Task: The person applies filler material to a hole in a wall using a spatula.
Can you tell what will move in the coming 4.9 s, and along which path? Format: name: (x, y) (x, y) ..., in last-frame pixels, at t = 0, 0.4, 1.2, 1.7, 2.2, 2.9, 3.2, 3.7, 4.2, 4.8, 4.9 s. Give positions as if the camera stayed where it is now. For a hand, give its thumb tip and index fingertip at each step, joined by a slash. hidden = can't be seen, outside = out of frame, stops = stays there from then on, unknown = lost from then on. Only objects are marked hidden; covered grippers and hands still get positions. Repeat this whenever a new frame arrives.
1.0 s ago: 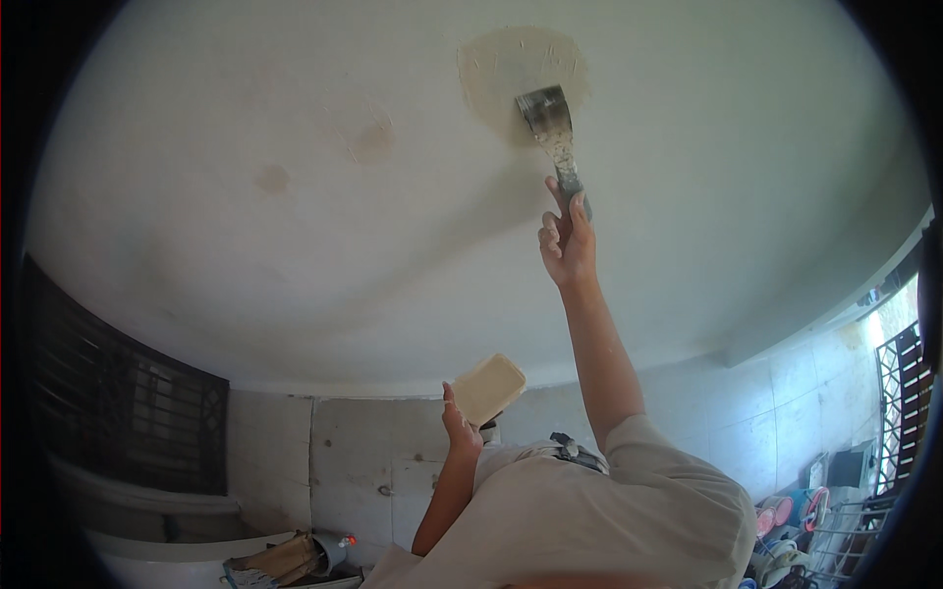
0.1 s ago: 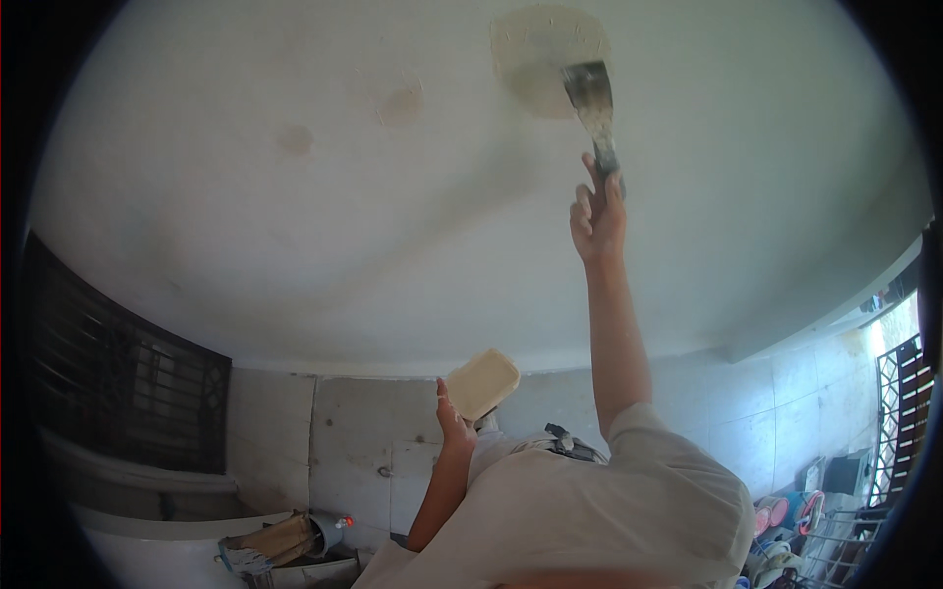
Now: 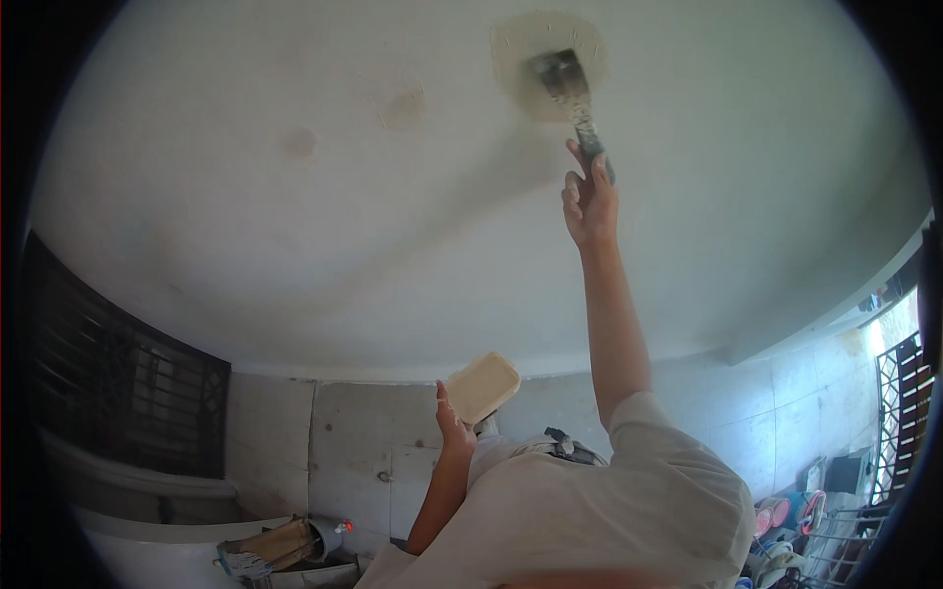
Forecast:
metal putty knife: (579, 113) (587, 238) (574, 406) (463, 340) (441, 181) (487, 146) (489, 152) (488, 151) (493, 148) (472, 151) (480, 140)
beige rectangular filler tub: (482, 387) (486, 394) (476, 396) (384, 435) (373, 429) (407, 365) (406, 363) (409, 357) (414, 358) (428, 359) (429, 357)
left hand: (437, 386)/(457, 376) (441, 395)/(460, 386) (425, 385)/(449, 385) (343, 437)/(365, 423) (333, 431)/(353, 419) (366, 352)/(390, 348) (367, 342)/(393, 342) (372, 334)/(397, 336) (378, 336)/(403, 339) (389, 334)/(413, 336) (392, 334)/(416, 337)
right hand: (607, 158)/(589, 142) (617, 267)/(602, 260) (599, 455)/(604, 425) (464, 389)/(458, 374) (438, 222)/(437, 226) (477, 170)/(476, 191) (478, 173)/(475, 199) (479, 168)/(477, 196) (481, 169)/(478, 193) (458, 175)/(457, 195) (468, 164)/(464, 185)

